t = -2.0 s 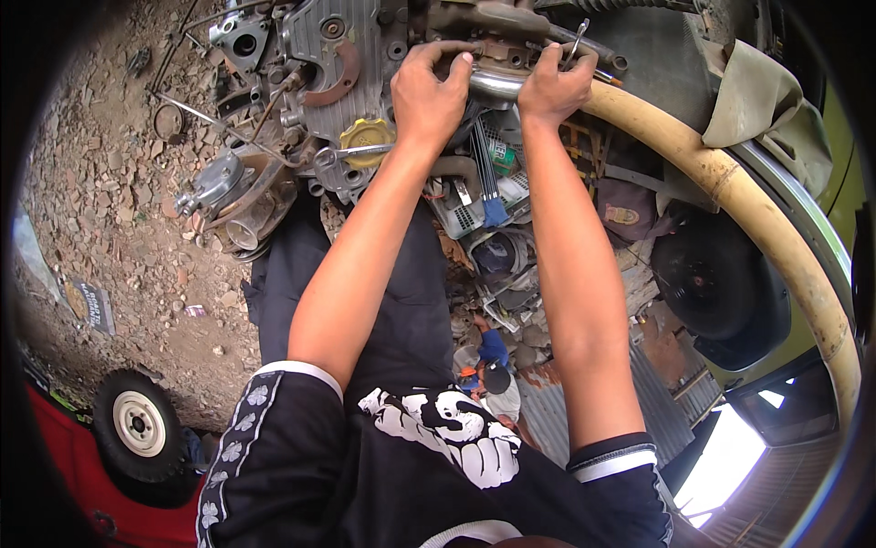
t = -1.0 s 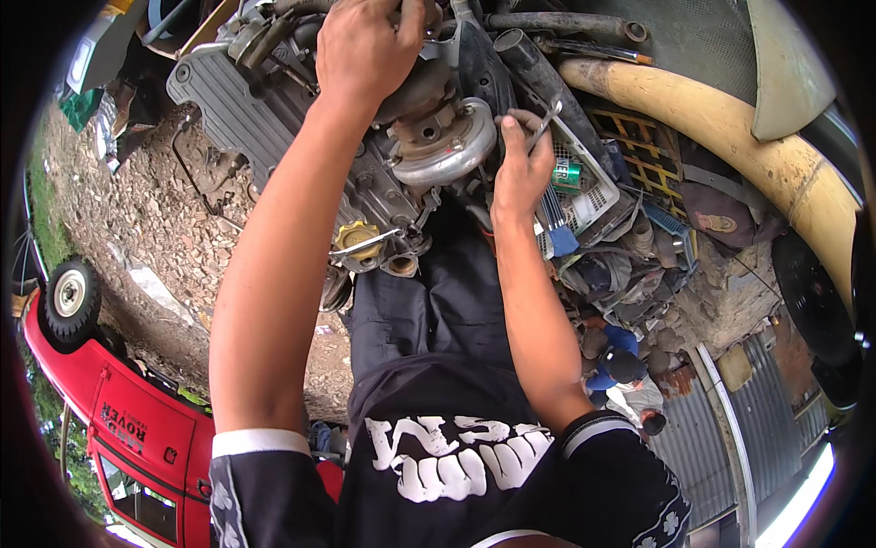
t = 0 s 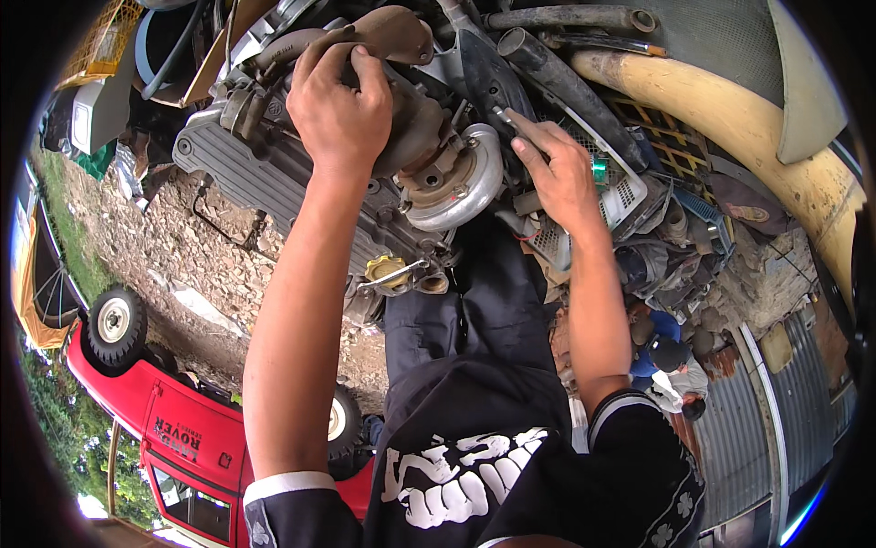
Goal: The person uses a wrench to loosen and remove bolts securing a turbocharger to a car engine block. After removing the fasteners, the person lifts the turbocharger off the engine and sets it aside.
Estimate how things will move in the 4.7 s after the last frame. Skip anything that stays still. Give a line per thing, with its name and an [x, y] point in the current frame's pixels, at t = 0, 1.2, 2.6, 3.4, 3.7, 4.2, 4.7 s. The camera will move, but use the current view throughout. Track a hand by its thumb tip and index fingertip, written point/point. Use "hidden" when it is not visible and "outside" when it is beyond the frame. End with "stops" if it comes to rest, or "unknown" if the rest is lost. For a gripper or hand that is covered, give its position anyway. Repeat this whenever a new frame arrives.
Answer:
steel combination wrench: [517, 126] [493, 134] [496, 133] [499, 131] [487, 132] [493, 136] [514, 122]
right hand: [519, 141]/[513, 120] [483, 143]/[501, 128] [493, 126]/[515, 127] [520, 129]/[523, 126] [512, 139]/[525, 141] [517, 150]/[528, 152] [522, 115]/[501, 107]

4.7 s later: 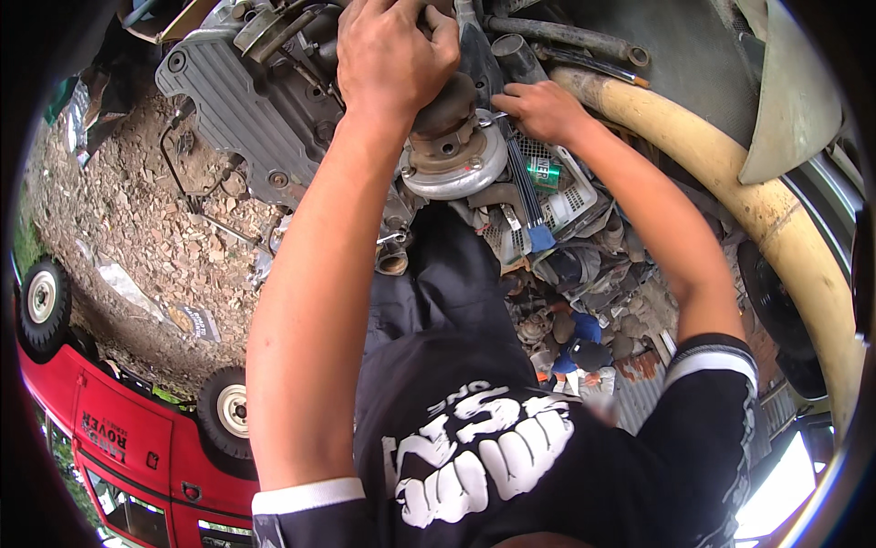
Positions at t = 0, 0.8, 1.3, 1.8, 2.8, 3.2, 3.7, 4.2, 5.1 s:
steel combination wrench: [501, 115] [497, 89] [494, 89] [495, 81] [488, 79] [485, 81] stops
left hand: [432, 7]/[423, 4] [430, 5]/[421, 5] [426, 4]/[417, 5] [424, 4]/[414, 3] [420, 3]/outside stops
right hand: [511, 110]/[491, 99] [476, 128]/[476, 112] [472, 125]/[461, 104] [472, 124]/[465, 103] [476, 125]/[463, 107] [472, 130]/[465, 107] [472, 126]/[463, 109] stops

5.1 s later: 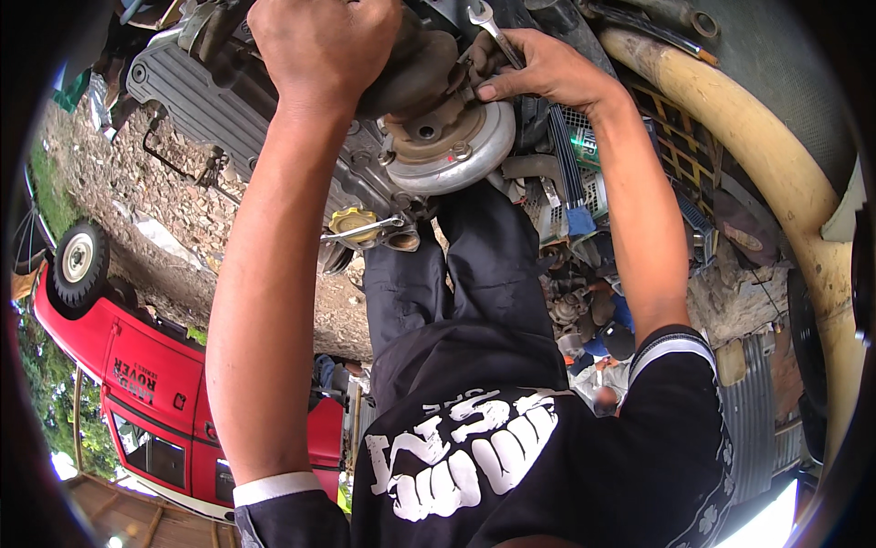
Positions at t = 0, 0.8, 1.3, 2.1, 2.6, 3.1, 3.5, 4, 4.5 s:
turbocharger with rusty manifold: [413, 79] [413, 80] [417, 81] [419, 82] [412, 72] [422, 60] [425, 68] [424, 72] [420, 77]
steel combination wrench: [504, 47] [513, 45] [516, 49] [513, 50] [497, 53] [514, 50] [528, 48] [523, 49] [522, 43]
right hand: [483, 95]/[472, 72] [487, 90]/[474, 68] [491, 86]/[474, 64] [481, 84]/[472, 65] [485, 62]/[473, 48] [492, 61]/[490, 50] [487, 80]/[480, 54] [486, 90]/[479, 66] [492, 94]/[488, 69]

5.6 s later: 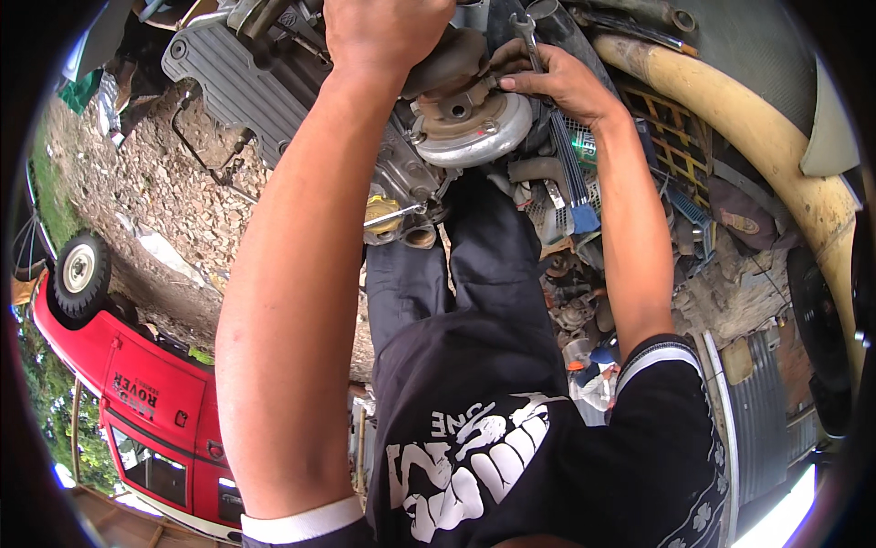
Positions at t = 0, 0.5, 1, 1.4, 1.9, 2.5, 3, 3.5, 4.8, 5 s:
turbocharger with rusty manifold: [449, 68] [484, 100] [512, 142] [507, 131] [459, 114] [473, 122] [482, 141] [465, 101] [457, 88] [462, 90]
steel combination wrench: [534, 55] hidden hidden hidden [567, 143] [565, 123] [548, 122] [544, 122] [523, 113] [523, 117]
right hand: [501, 84]/[492, 63] [527, 82]/[513, 54] [549, 85]/[546, 52] [547, 75]/[543, 55] [580, 162]/[570, 114] [568, 135]/[553, 109] [549, 129]/[538, 104] [541, 129]/[522, 102] [561, 126]/[521, 97] [570, 130]/[527, 102]

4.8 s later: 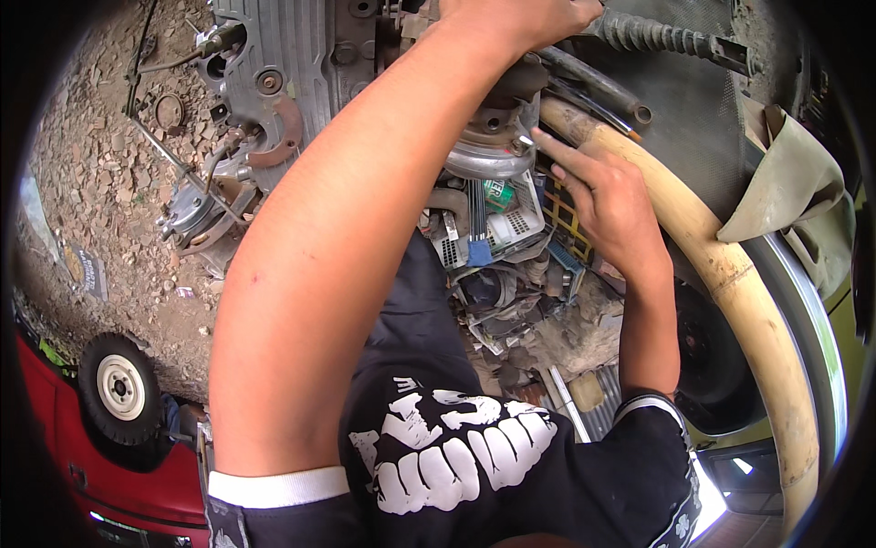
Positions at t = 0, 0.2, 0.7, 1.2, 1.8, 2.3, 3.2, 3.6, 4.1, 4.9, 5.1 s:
turbocharger with rusty manifold: [504, 103] [508, 106] [517, 143] [519, 148] [508, 130] [513, 155] [515, 151] [520, 143] [488, 76] stops
steel combination wrench: [537, 148] [538, 152] [532, 154] [556, 138] [574, 148] [572, 132] [571, 128] [576, 135] [571, 153] [518, 189] [524, 194]
left hand: outside outside outside outside outside outside outside outside [472, 79]/[472, 61] [428, 133]/[432, 121] [433, 131]/[439, 121]
right hand: [565, 170]/[542, 135] [577, 177]/[548, 141] [575, 179]/[556, 152] [560, 153]/[558, 143] [531, 155]/[545, 161] [520, 143]/[526, 147] [522, 149]/[535, 128] [527, 149]/[539, 122] [561, 170]/[565, 137] [510, 186]/[526, 167] [507, 179]/[516, 163]

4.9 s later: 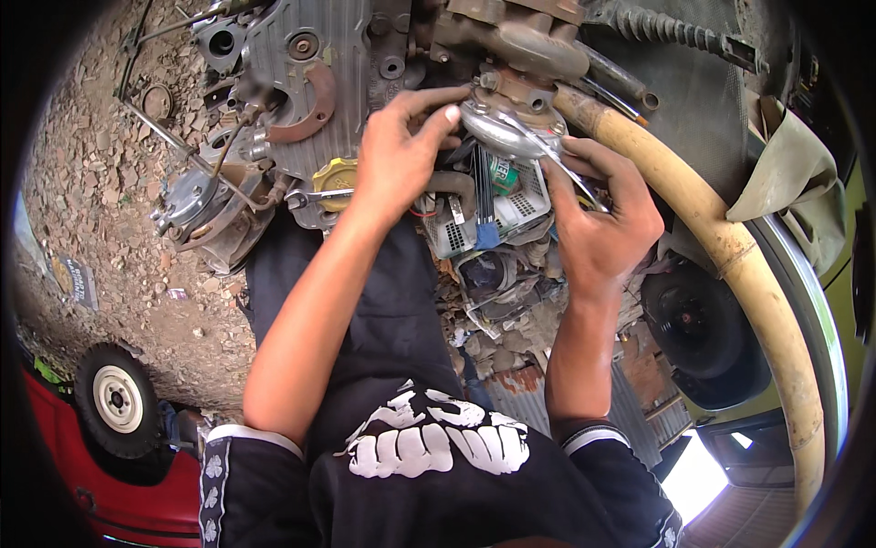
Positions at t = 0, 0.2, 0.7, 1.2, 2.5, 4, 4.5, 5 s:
steel combination wrench: [564, 167] [571, 173] [515, 160] [511, 154] [520, 166] [569, 133] [551, 188] [532, 168]
left hand: [463, 110]/[462, 99] [470, 108]/[471, 99] [481, 123]/[484, 100] [476, 123]/[489, 96] [489, 142]/[493, 132] [476, 110]/[456, 108] [482, 102]/[464, 105] [487, 101]/[472, 97]
right hand: [554, 165]/[573, 146] [552, 157]/[565, 142] [516, 155]/[520, 136] [521, 142]/[529, 148] [522, 136]/[621, 106] [625, 162]/[612, 151] [607, 151]/[599, 139] [544, 129]/[538, 101]

